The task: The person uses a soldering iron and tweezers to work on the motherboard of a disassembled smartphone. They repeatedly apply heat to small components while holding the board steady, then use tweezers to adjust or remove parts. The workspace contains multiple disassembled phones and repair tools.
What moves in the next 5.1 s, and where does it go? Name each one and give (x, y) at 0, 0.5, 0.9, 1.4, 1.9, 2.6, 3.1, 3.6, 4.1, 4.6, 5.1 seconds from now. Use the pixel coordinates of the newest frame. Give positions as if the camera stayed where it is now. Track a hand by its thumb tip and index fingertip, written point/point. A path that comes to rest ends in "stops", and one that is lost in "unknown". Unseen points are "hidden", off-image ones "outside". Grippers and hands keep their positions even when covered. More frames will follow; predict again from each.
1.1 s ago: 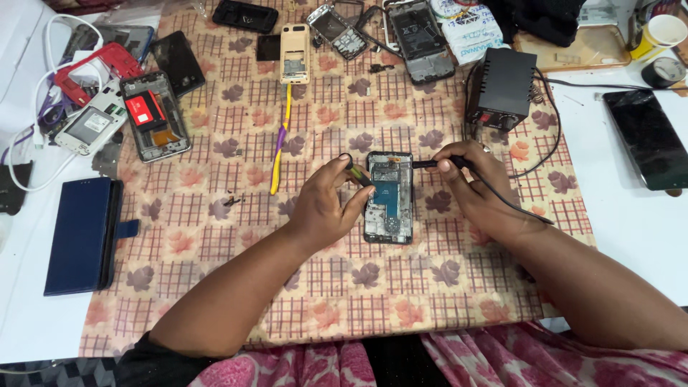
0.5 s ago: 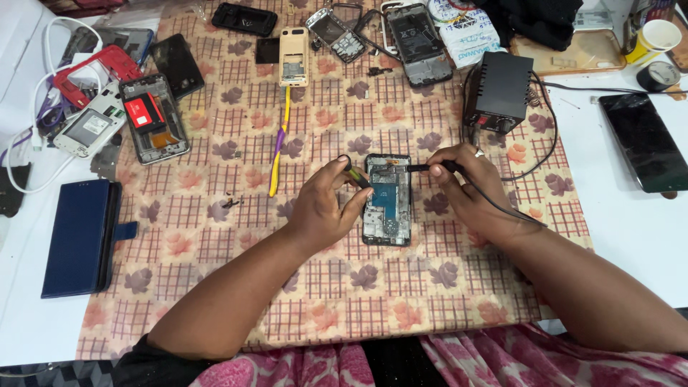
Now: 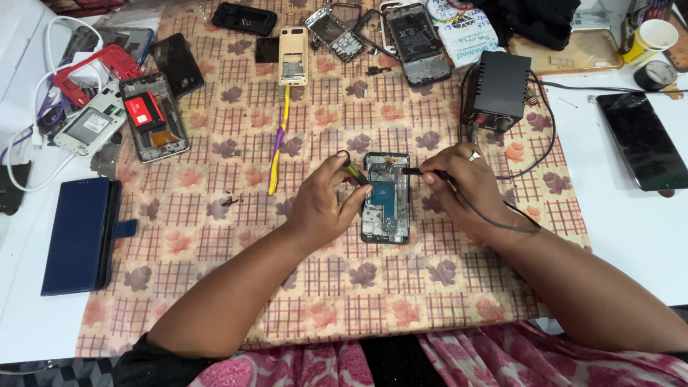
left hand: (367, 191)/(345, 154) (367, 192)/(349, 161) (369, 198)/(351, 167) (371, 199)/(357, 172) (370, 193)/(346, 167) (371, 192)/(351, 167) (372, 191)/(355, 165) (372, 191)/(353, 163) stops

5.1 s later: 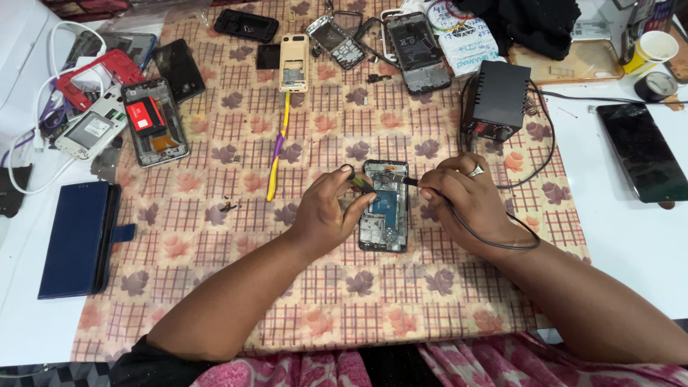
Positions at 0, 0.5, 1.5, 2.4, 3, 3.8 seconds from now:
right hand: (426, 190)/(423, 185) (431, 180)/(431, 174) (425, 189)/(423, 183) (426, 190)/(422, 183) (423, 192)/(421, 184) (430, 181)/(431, 176)

